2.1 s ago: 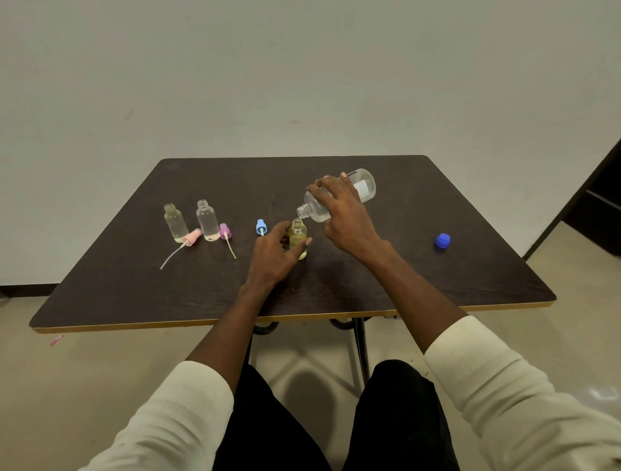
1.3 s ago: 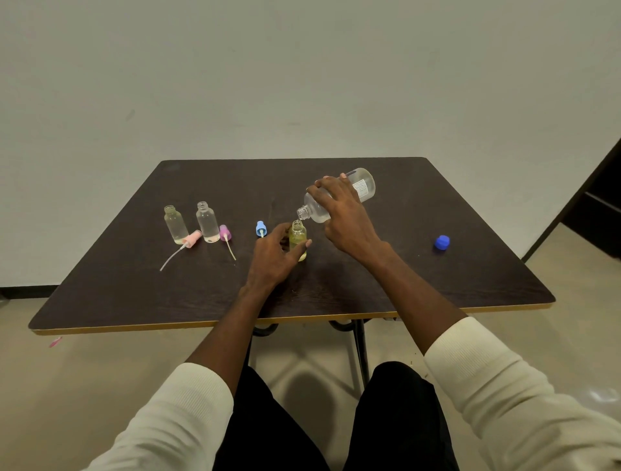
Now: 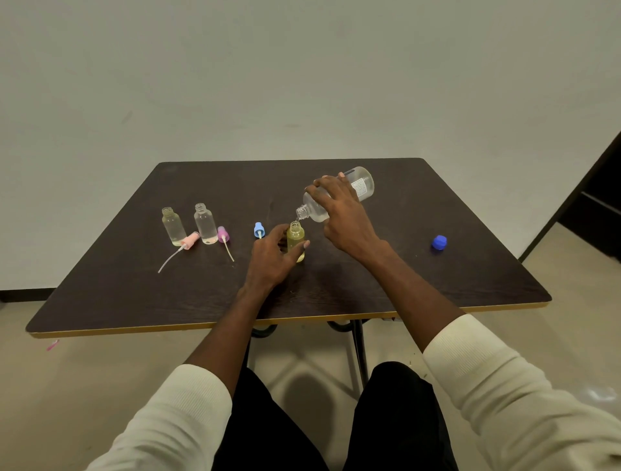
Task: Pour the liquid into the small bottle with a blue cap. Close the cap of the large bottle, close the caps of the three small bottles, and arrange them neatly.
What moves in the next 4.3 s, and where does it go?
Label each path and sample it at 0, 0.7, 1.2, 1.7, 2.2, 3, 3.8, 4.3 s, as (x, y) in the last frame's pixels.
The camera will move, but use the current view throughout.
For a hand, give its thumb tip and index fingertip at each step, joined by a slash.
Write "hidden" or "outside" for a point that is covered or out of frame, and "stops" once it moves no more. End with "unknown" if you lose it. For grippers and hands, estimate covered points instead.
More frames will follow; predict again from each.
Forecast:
large clear labelled bottle: (339, 193) (339, 194) (337, 193) (337, 194) (333, 209) (346, 217) (348, 217) (359, 216)
dark blue screw cap: (440, 243) (440, 243) (440, 243) (440, 243) (440, 243) (440, 243) (440, 243) (418, 239)
left hand: (307, 242)/(294, 227) (306, 242)/(294, 227) (307, 241)/(292, 225) (307, 242)/(293, 226) (307, 241)/(294, 226) (308, 241)/(294, 225) (370, 239)/(328, 212) (374, 234)/(351, 215)
right hand: (331, 218)/(311, 191) (330, 219)/(311, 190) (329, 219)/(310, 190) (329, 219)/(310, 192) (319, 225)/(318, 193) (333, 214)/(359, 196) (388, 244)/(397, 222) (417, 242)/(417, 226)

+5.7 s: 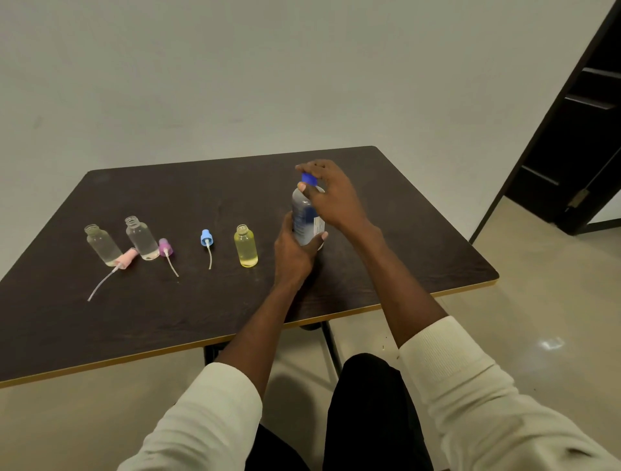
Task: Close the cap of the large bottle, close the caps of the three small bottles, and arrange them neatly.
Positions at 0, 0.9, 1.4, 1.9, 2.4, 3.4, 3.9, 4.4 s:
right hand: (304, 185)/(298, 170) (300, 186)/(308, 173) (310, 184)/(307, 172) (312, 184)/(306, 168) (312, 184)/(307, 169) (312, 181)/(305, 170) (311, 182)/(306, 167) (299, 181)/(310, 160)

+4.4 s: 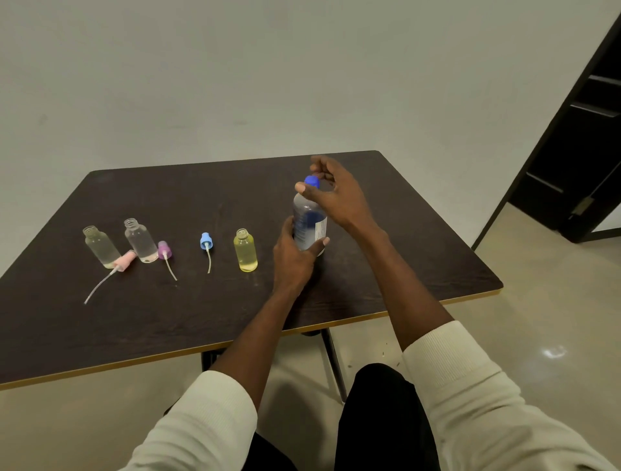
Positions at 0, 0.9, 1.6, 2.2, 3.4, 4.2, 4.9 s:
light blue spray cap with tube: (206, 242) (206, 242) (206, 242) hidden (242, 197) (238, 226) (240, 226)
left hand: (328, 236)/(297, 215) (330, 237)/(295, 217) (176, 267)/(178, 261) (160, 267)/(161, 266) (254, 258)/(237, 239) (252, 257)/(244, 241) (251, 256)/(243, 240)
right hand: (300, 185)/(311, 165) (308, 196)/(331, 179) (220, 263)/(209, 267) (193, 239)/(193, 242) (244, 203)/(250, 195) (236, 236)/(238, 224) (239, 236)/(239, 222)

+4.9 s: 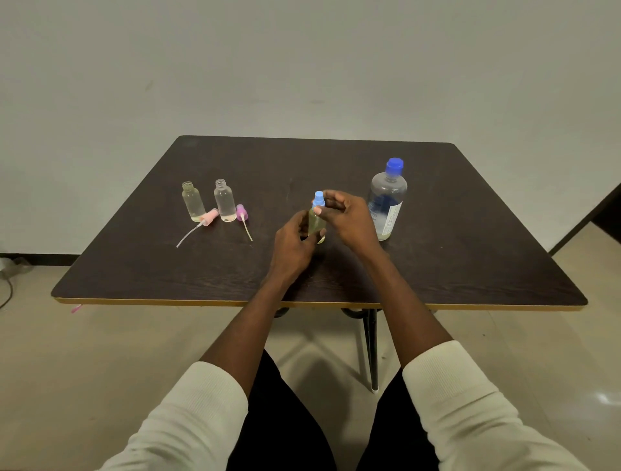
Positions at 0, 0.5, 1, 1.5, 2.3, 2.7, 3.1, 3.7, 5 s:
small yellow bottle: (316, 223) (316, 224) (317, 224) (318, 225) (318, 224) (315, 221) (305, 194) stops
light blue spray cap with tube: (318, 199) (317, 199) (317, 202) (318, 202) (319, 200) (314, 199) (305, 174) stops
purple spray cap with tube: (242, 213) (242, 213) (242, 213) (242, 213) (242, 213) (242, 213) (242, 213) (242, 213) (259, 217)
left hand: (323, 229)/(317, 213) (325, 230)/(317, 212) (324, 231)/(318, 216) (324, 230)/(315, 215) (325, 229)/(320, 217) (322, 233)/(315, 214) (312, 205)/(302, 191) (254, 195)/(248, 190) (238, 207)/(224, 195)
right hand: (317, 209)/(317, 195) (318, 208)/(316, 193) (319, 207)/(314, 191) (319, 209)/(318, 193) (320, 207)/(322, 192) (328, 206)/(333, 197) (338, 225)/(328, 217) (295, 218)/(291, 216) (257, 214)/(264, 225)

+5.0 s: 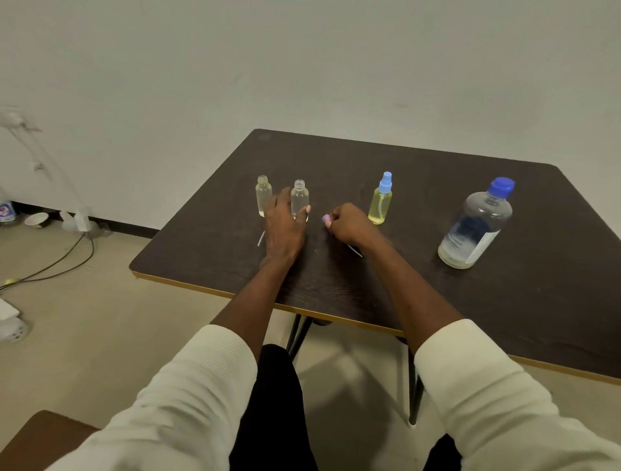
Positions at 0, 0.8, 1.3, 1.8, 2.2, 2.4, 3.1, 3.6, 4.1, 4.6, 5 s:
purple spray cap with tube: (328, 221) (365, 152) (345, 173) (325, 189) stops
small clear bottle: (300, 199) (324, 215) stops
left hand: (309, 207)/(297, 193) (331, 222)/(318, 202) (330, 221)/(319, 202) (332, 221)/(320, 202) (331, 222)/(321, 205) stops
right hand: (327, 218)/(332, 231) (361, 155)/(372, 148) (345, 179)/(347, 174) (328, 196)/(323, 185) (316, 195)/(332, 177) (323, 191)/(324, 184) (317, 201)/(332, 196) (317, 201)/(332, 194) (319, 192)/(328, 188) (322, 195)/(326, 188) (323, 199)/(327, 196)

